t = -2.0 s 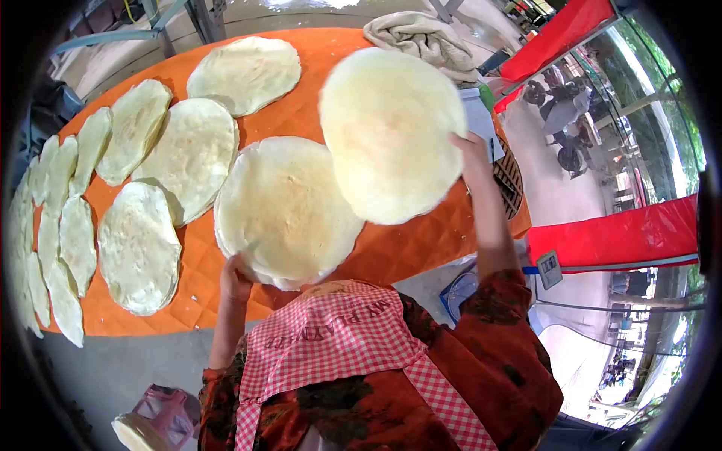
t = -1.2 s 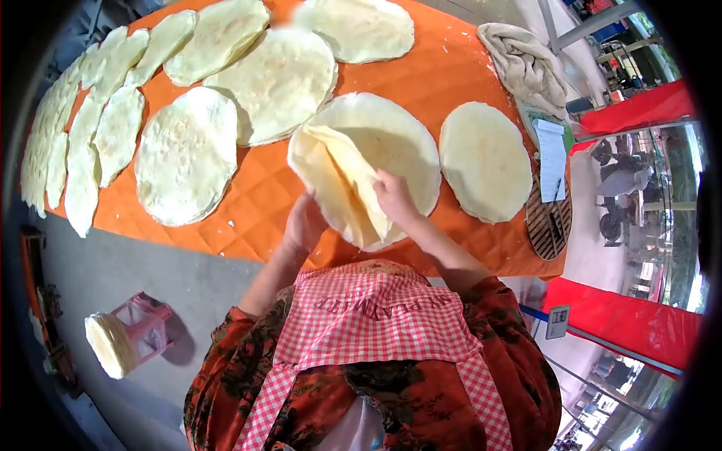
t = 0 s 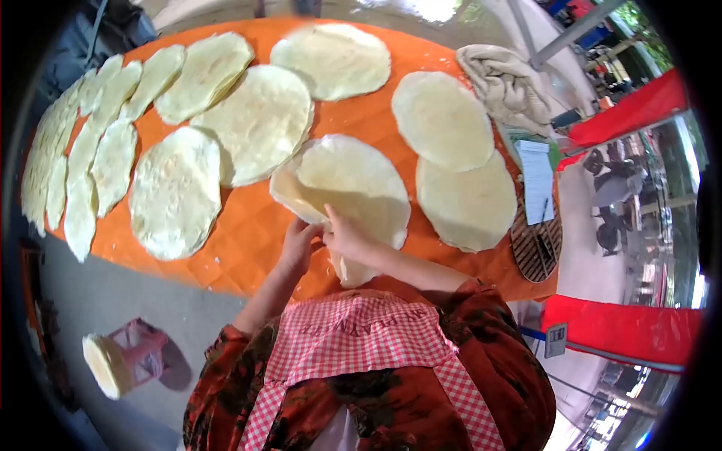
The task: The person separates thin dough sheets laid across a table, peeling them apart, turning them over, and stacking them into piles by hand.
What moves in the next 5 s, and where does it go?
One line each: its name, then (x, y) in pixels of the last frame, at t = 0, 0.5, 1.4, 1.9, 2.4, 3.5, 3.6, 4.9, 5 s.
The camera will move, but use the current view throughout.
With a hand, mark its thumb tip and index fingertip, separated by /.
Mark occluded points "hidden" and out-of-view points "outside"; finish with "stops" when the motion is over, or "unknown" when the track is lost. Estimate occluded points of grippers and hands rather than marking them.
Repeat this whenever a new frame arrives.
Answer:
thin round dough sheet: (342, 203) (419, 58) (428, 71) stops
thin round dough sheet: (331, 61) (331, 61) (333, 50) (215, 27) (224, 202) (241, 195) (247, 192) (439, 228) (445, 255)
left hand: (319, 226)/(320, 217) (313, 202)/(311, 200) (316, 203)/(314, 193) (237, 178)/(261, 173) (175, 228)/(207, 215) (217, 234)/(217, 223) (219, 234)/(217, 222) (202, 234)/(206, 228) (202, 234)/(206, 230)
right hand: (326, 238)/(326, 210) (477, 8)/(469, 0) (355, 73)/(358, 75) (235, 61)/(234, 53) (226, 257)/(229, 222) (224, 244)/(228, 227) (227, 241)/(229, 230) (487, 284)/(484, 275) (470, 303)/(470, 302)

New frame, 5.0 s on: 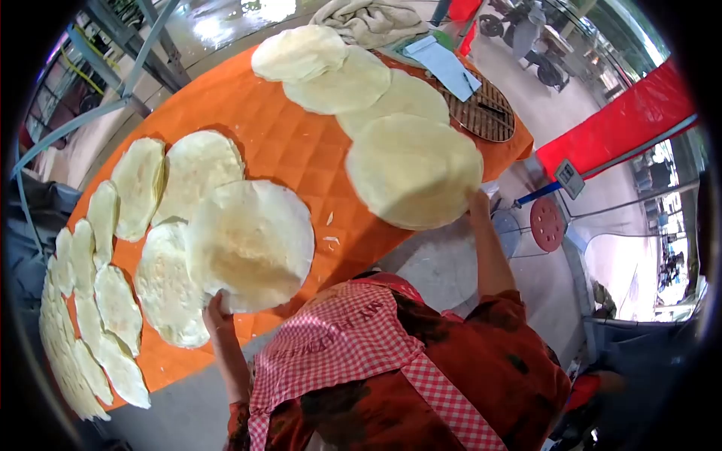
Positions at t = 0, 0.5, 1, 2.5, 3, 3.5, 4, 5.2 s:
thin round dough sheet: (249, 245) (234, 246) (235, 252) (314, 157) stops
thin round dough sheet: (200, 171) (200, 171) (200, 171) (193, 184) (156, 186) (150, 275) (149, 275) (221, 78)
left hand: (216, 295)/(217, 290) (195, 288)/(211, 280) (212, 296)/(216, 290) (251, 257)/(246, 250) (249, 265)/(244, 258) (150, 303)/(163, 281) (163, 298)/(171, 284) (167, 312)/(174, 295)
right hand: (462, 189)/(463, 190) (231, 295)/(224, 269) (218, 272)/(225, 275) (233, 154)/(240, 152) (160, 150)/(157, 143) (177, 316)/(169, 296) (170, 281)/(174, 280) (261, 89)/(266, 86)

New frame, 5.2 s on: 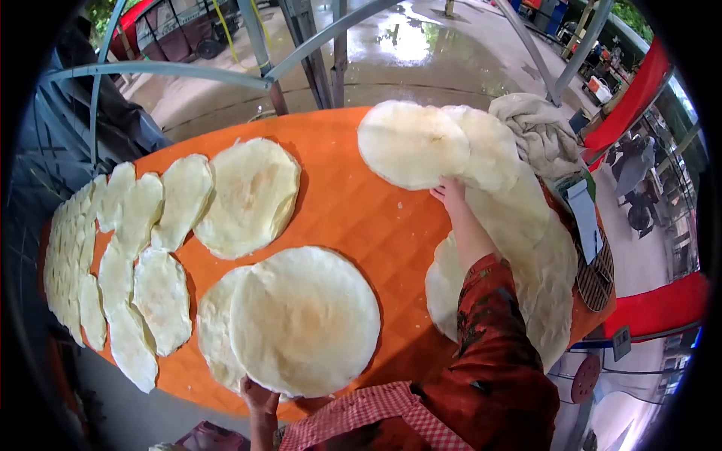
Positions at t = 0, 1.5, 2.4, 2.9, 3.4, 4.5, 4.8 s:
thin round dough sheet: (413, 144) (402, 167) (402, 167) (402, 167) hidden hidden hidden
thin round dough sheet: (305, 321) (437, 215) stops
thin round dough sheet: hidden (299, 328) (460, 355) (455, 356) (444, 373) stops
thin round dough sheet: (220, 327) (220, 327) (220, 327) (220, 327) (220, 327) (255, 332) (259, 333)
left hand: (243, 372)/(257, 356) (249, 372)/(263, 360) (251, 387)/(256, 377) (258, 426)/(259, 418) (231, 406)/(233, 401) (190, 362)/(211, 356) (198, 366)/(218, 362)
right hand: (441, 176)/(445, 175) (376, 324)/(381, 305) (501, 395)/(506, 383) (487, 397)/(494, 388) (364, 395)/(369, 389) (221, 399)/(219, 383) (214, 380)/(219, 368)

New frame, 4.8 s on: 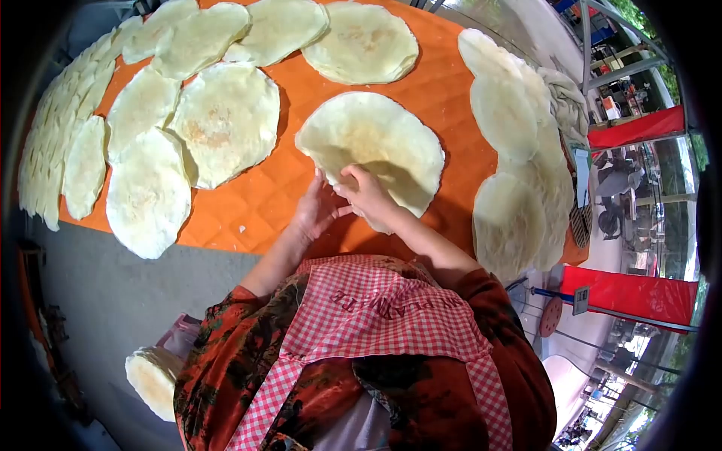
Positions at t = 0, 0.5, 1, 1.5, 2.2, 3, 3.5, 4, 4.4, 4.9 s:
thin round dough sheet: (372, 154) (380, 153) (353, 116) (349, 155) (355, 151) (346, 156) (338, 161) (346, 158) (480, 127) (487, 147)
thin round dough sheet: hidden hidden hidden hidden hidden hidden hidden (311, 203) (298, 173) (343, 146)
left hand: (318, 170)/(342, 169) (352, 187)/(358, 181) (286, 147)/(325, 142) (296, 166)/(329, 166) (323, 186)/(328, 178) (310, 174)/(315, 167) (306, 192)/(301, 183) (291, 199)/(291, 194) (241, 209)/(243, 201) (300, 162)/(299, 154)
right hand: (338, 188)/(344, 175) (340, 157)/(347, 157) (404, 181)/(391, 173) (323, 190)/(331, 167) (343, 185)/(339, 187) (334, 190)/(337, 183) (323, 193)/(323, 190) (325, 168)/(328, 166) (533, 163)/(529, 159) (347, 191)/(347, 161)

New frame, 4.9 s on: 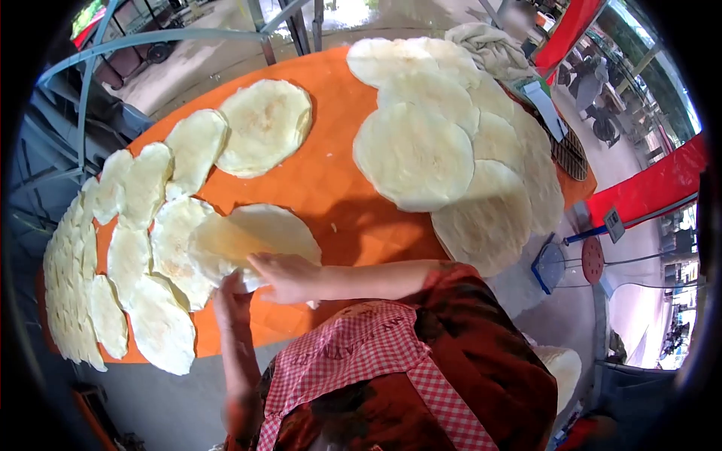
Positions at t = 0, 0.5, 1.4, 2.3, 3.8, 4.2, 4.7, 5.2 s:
thin round dough sheet: (254, 248) (306, 86) (350, 99) (350, 99) (350, 99) hidden hidden hidden
thin round dough sheet: (263, 127) (263, 127) (256, 126) (202, 240) (327, 158) stops
thin round dough sheet: hidden hidden hidden hidden (206, 240) (195, 243) (200, 239) (257, 76)
left hand: (231, 275)/(231, 268) (254, 240)/(250, 238) (268, 244)/(258, 235) (177, 276)/(195, 258) (187, 286)/(193, 273) (186, 281)/(188, 269) (198, 277)/(196, 272) (209, 295)/(202, 289)
right hand: (264, 288)/(255, 264) (364, 61)/(358, 52) (285, 118)/(288, 113) (204, 280)/(205, 268) (231, 260)/(228, 239) (201, 281)/(199, 263) (204, 275)/(203, 268) (282, 42)/(282, 42)

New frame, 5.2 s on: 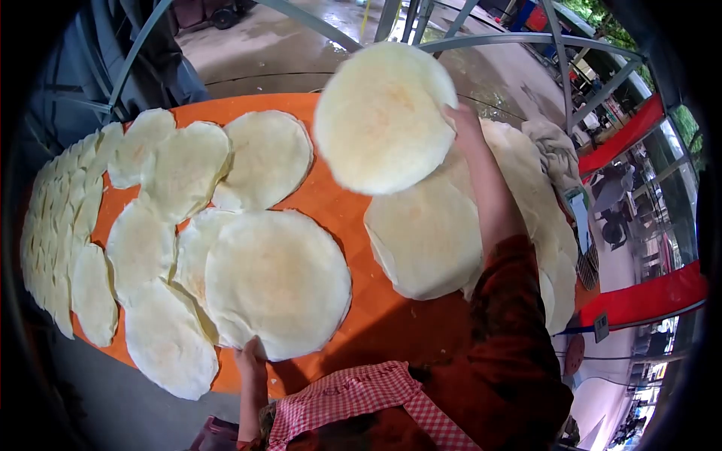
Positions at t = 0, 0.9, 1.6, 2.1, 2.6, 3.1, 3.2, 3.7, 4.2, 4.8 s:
thin round dough sheet: (386, 118) (268, 273) (274, 270) (370, 133) (409, 136) stops
thin round dough sheet: (278, 284) hidden hidden (279, 274) (272, 278) (251, 305) (252, 298) (248, 303) (270, 284) (442, 322)
left hand: (254, 341)/(243, 328) (242, 333)/(240, 321) (256, 332)/(248, 324) (256, 337)/(251, 331) (252, 334)/(250, 327) (228, 346)/(244, 333) (232, 347)/(246, 334) (234, 344)/(244, 334) (240, 338)/(239, 325) (211, 336)/(219, 328)
right hand: (442, 106)/(436, 102) (256, 321)/(257, 318) (266, 319)/(265, 315) (439, 112)/(434, 114) (303, 283)/(297, 263) (254, 325)/(254, 326) (261, 341)/(259, 339) (259, 352)/(257, 329) (296, 295)/(296, 295) (492, 333)/(493, 330)

